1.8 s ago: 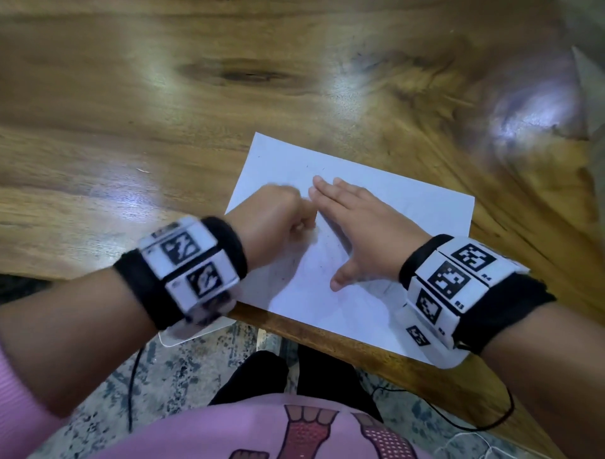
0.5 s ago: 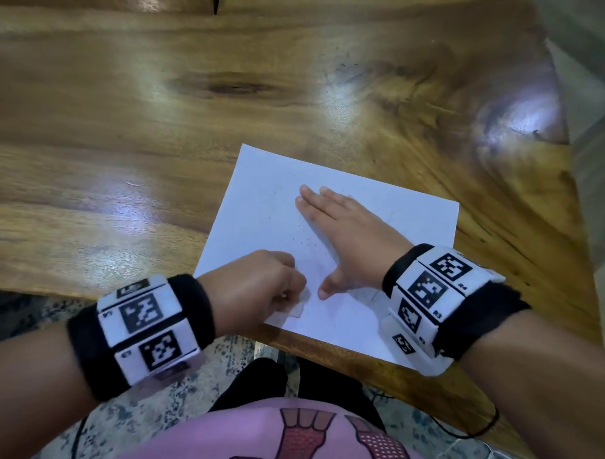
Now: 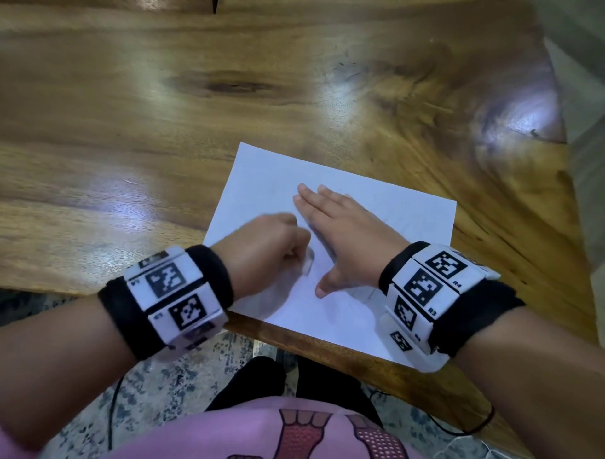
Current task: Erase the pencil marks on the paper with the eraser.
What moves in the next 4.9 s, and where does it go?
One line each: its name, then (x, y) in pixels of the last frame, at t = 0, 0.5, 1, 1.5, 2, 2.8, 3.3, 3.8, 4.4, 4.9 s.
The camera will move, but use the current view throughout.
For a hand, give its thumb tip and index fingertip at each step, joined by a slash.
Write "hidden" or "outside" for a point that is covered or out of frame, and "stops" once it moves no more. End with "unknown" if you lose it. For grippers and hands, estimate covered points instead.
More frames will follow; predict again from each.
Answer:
small white eraser: (307, 262) (295, 277) (302, 305) (320, 279) (330, 271) (350, 202) (351, 204) (346, 246) (365, 189) (361, 214)
white sheet of paper: (321, 251) (321, 251) (321, 251) (321, 251) (324, 276) (337, 258) (341, 252) stops
left hand: (296, 258)/(297, 265) (301, 271)/(296, 266) (294, 301)/(292, 304) (312, 269)/(313, 272) (320, 267)/(320, 268) (353, 199)/(351, 194) (352, 198)/(351, 197) (350, 239)/(339, 238) (363, 181)/(361, 179) (356, 210)/(355, 207)
right hand: (310, 294)/(293, 191) (356, 302)/(362, 190) (360, 303)/(368, 193) (358, 300)/(367, 191) (362, 318)/(350, 203) (363, 305)/(369, 191) (361, 309)/(363, 196) (360, 309)/(368, 192) (370, 305)/(380, 201) (367, 306)/(378, 201)

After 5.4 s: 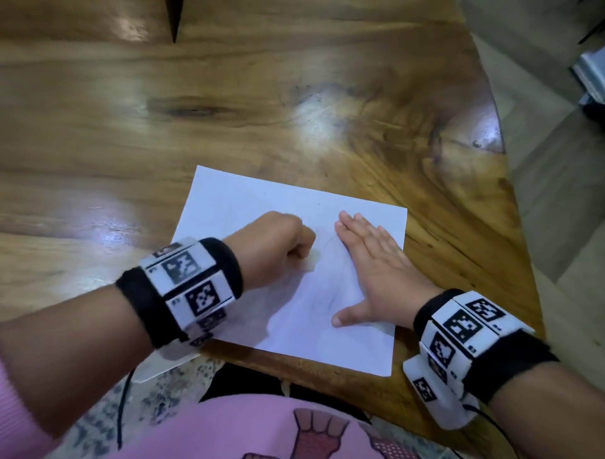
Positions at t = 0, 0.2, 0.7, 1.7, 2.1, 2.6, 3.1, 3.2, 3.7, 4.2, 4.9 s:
small white eraser: (307, 263) (318, 217) (314, 234) (272, 319) (269, 325) (285, 272) (302, 304) (295, 319) (306, 307) (305, 300) (336, 235)
left hand: (306, 257)/(300, 257) (312, 216)/(314, 214) (308, 230)/(307, 232) (263, 311)/(259, 317) (265, 319)/(260, 322) (277, 277)/(270, 279) (299, 301)/(289, 302) (294, 307)/(292, 310) (299, 298)/(296, 303) (295, 286)/(295, 293) (330, 230)/(328, 229)
right hand: (324, 324)/(333, 216) (324, 323)/(334, 215) (321, 326)/(323, 217) (322, 326)/(323, 217) (322, 326)/(323, 219) (322, 326)/(323, 219) (323, 327)/(323, 219) (322, 327)/(322, 219) (324, 327)/(324, 219) (323, 325)/(330, 215) (332, 314)/(361, 210)

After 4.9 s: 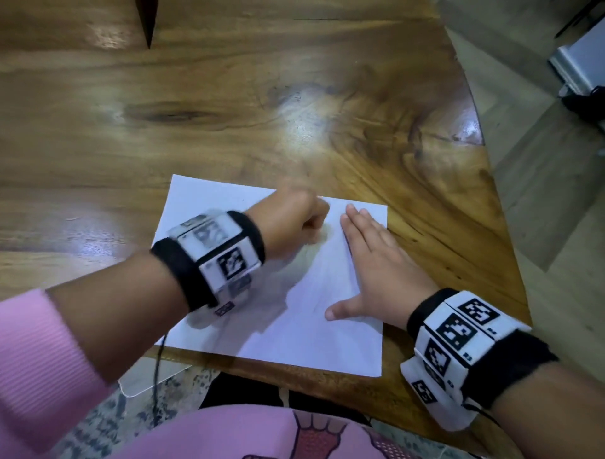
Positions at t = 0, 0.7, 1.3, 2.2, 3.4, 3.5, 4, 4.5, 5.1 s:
small white eraser: (320, 235) (312, 217) (307, 274) (304, 314) (315, 297) (306, 315) (306, 305) (297, 314) (316, 322)
left hand: (313, 229)/(310, 228) (309, 212)/(306, 211) (304, 264)/(299, 264) (296, 300)/(295, 305) (306, 284)/(304, 289) (294, 303)/(292, 308) (293, 295)/(293, 300) (303, 304)/(290, 312) (307, 307)/(305, 315)
right hand: (318, 315)/(343, 208) (319, 315)/(334, 209) (321, 315)/(334, 209) (319, 314)/(332, 208) (319, 315)/(334, 209) (319, 316)/(333, 210) (322, 328)/(334, 212) stops

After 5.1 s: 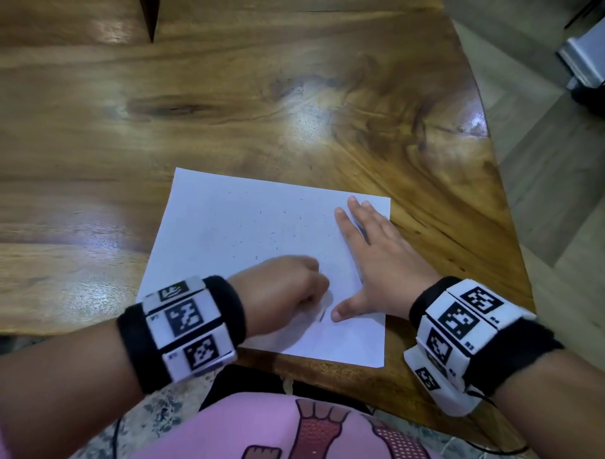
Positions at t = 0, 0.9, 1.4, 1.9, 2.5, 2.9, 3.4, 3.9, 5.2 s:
small white eraser: (319, 312) (315, 266) (330, 220) (339, 203) (334, 205) (344, 239) (339, 215) (334, 221) (343, 266)
left hand: (309, 298)/(308, 306) (312, 264)/(305, 268) (319, 214)/(326, 212) (341, 202)/(336, 198) (332, 200)/(332, 198) (339, 227)/(342, 226) (340, 215)/(340, 211) (331, 217)/(330, 212) (332, 256)/(331, 261)
right hand: (324, 317)/(338, 203) (325, 319)/(338, 203) (343, 305)/(363, 197) stops

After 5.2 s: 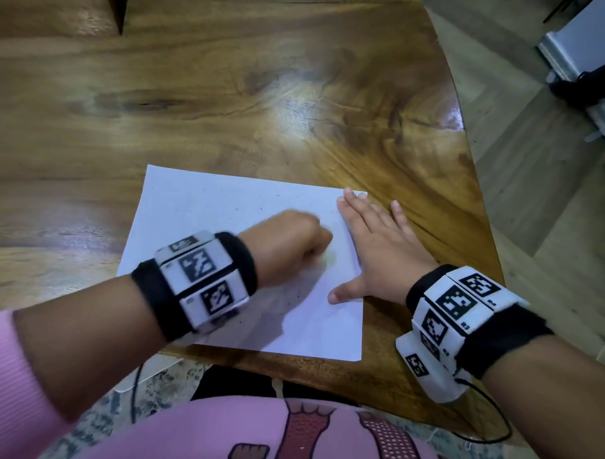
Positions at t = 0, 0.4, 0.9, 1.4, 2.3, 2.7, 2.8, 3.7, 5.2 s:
small white eraser: (320, 261) (306, 298) (299, 330) (331, 301) (322, 278) (323, 279) (327, 260) (342, 273) (317, 277)
white sheet of paper: (248, 257) (248, 257) (248, 257) (248, 257) (264, 220) (266, 214) stops
left hand: (309, 252)/(308, 256) (301, 287)/(301, 291) (294, 315)/(296, 324) (330, 293)/(325, 298) (328, 277)/(319, 269) (329, 278)/(317, 271) (332, 259)/(325, 252) (337, 265)/(336, 267) (314, 262)/(315, 265)
right hand: (321, 299)/(338, 192) (325, 324)/(335, 203) (324, 328)/(337, 204) (324, 327)/(338, 204) (331, 288)/(344, 199) (340, 322)/(344, 208) (340, 319)/(345, 207) (335, 307)/(368, 197) (336, 307)/(376, 194)

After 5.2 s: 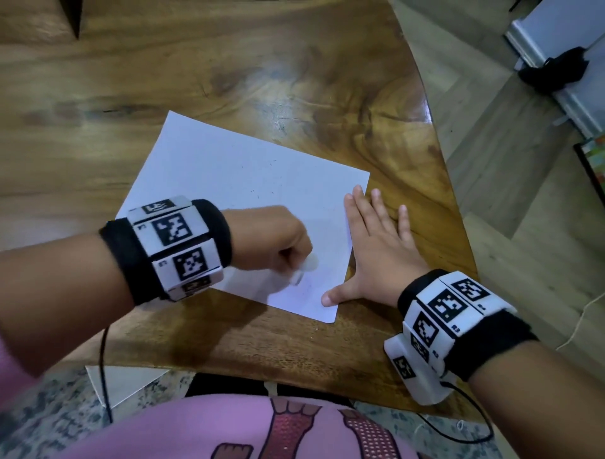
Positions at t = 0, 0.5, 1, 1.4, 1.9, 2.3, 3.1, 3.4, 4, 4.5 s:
small white eraser: (295, 277) (301, 283) (314, 235) (296, 273) (329, 175) (329, 177) (338, 180) (338, 170) (320, 202) (339, 190)
left hand: (291, 262)/(292, 265) (294, 270)/(292, 272) (309, 233)/(307, 233) (290, 265)/(292, 266) (327, 174)/(328, 170) (328, 172)/(328, 167) (336, 174)/(337, 172) (335, 165)/(338, 164) (320, 198)/(322, 192) (340, 191)/(339, 186)
right hand: (315, 305)/(348, 191) (314, 304)/(348, 191) (314, 303)/(348, 190) (315, 273)/(354, 176) (318, 273)/(357, 175) (317, 274)/(350, 176) (317, 275)/(350, 176) (318, 275)/(351, 177) (318, 276)/(355, 175) (318, 277)/(356, 175)

